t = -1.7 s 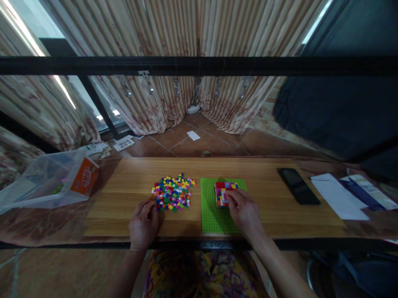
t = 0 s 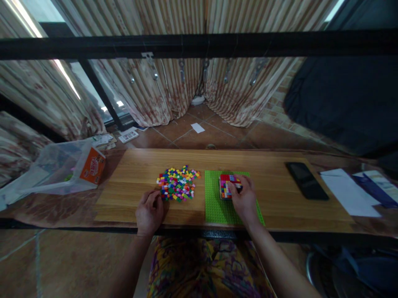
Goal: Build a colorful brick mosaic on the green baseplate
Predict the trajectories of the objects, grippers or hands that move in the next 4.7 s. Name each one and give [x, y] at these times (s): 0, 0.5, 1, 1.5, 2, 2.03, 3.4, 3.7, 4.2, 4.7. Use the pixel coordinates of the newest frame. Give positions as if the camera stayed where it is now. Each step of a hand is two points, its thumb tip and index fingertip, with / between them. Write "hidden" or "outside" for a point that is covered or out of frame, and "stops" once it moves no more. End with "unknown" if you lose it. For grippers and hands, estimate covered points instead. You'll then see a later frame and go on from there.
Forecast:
small pink brick: hidden hidden [191, 193] [209, 198] [226, 184] [226, 184] hidden hidden hidden hidden
right hand: [231, 183]/[234, 176] [215, 195]/[210, 191] [193, 196]/[188, 197] [211, 199]/[207, 199] [228, 185]/[225, 184] [229, 184]/[225, 184] [229, 181]/[230, 176] [228, 181]/[229, 176] [229, 180]/[229, 175] [234, 181]/[230, 175]

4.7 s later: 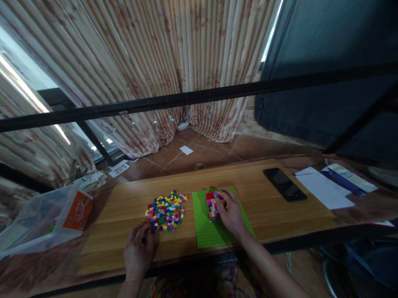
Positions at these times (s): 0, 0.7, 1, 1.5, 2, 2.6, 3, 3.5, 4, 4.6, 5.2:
small orange brick: [187, 197] [187, 197] [187, 197] [187, 197] [188, 199] [205, 215] [212, 204] [212, 204] hidden hidden hidden
right hand: [218, 199]/[215, 193] [215, 201]/[214, 193] [215, 202]/[215, 195] [203, 204]/[201, 197] [188, 203]/[189, 202] [205, 218]/[204, 218] [212, 207]/[211, 207] [212, 206]/[211, 206] [214, 200]/[217, 193] stops

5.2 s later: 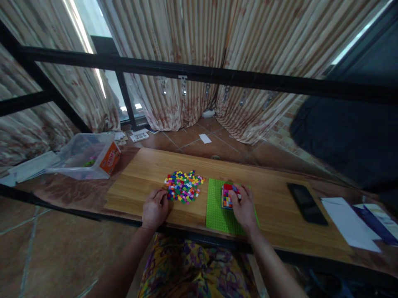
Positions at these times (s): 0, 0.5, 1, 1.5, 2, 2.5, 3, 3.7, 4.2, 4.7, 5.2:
small orange brick: [203, 181] [203, 181] [203, 181] [202, 180] [232, 188] [227, 192] [230, 190] hidden hidden hidden hidden
small pale brick: hidden hidden hidden hidden hidden hidden hidden hidden hidden [198, 189] [211, 194]
right hand: [233, 192]/[233, 185] [231, 192]/[234, 185] [209, 182]/[204, 180] [205, 179]/[202, 181] [235, 189]/[231, 190] [228, 192]/[226, 195] [231, 189]/[230, 191] [228, 188]/[229, 184] [221, 189]/[218, 185] [199, 191]/[195, 194] [214, 196]/[208, 195]

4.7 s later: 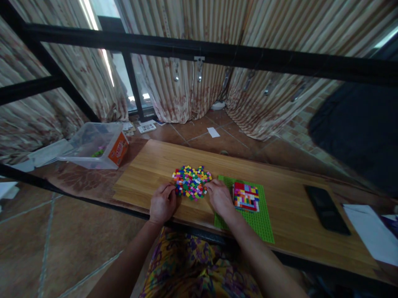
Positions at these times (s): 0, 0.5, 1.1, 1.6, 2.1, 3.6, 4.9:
small pale brick: [206, 185] [221, 192] [238, 192] [237, 191] hidden hidden hidden
right hand: [208, 188]/[203, 190] [225, 195]/[219, 193] [243, 195]/[235, 195] [241, 195]/[234, 187] [244, 193]/[241, 185] [220, 195]/[215, 191] [239, 192]/[237, 192]

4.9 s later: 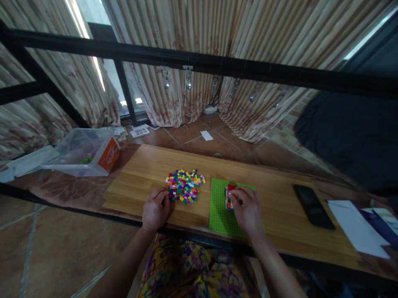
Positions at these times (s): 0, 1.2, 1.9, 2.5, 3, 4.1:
small red brick: hidden hidden hidden [194, 191] [196, 194] [228, 194]
right hand: [231, 194]/[229, 194] [232, 189]/[232, 188] [231, 190]/[230, 189] [195, 194]/[195, 193] [198, 196]/[194, 196] [231, 196]/[228, 198]

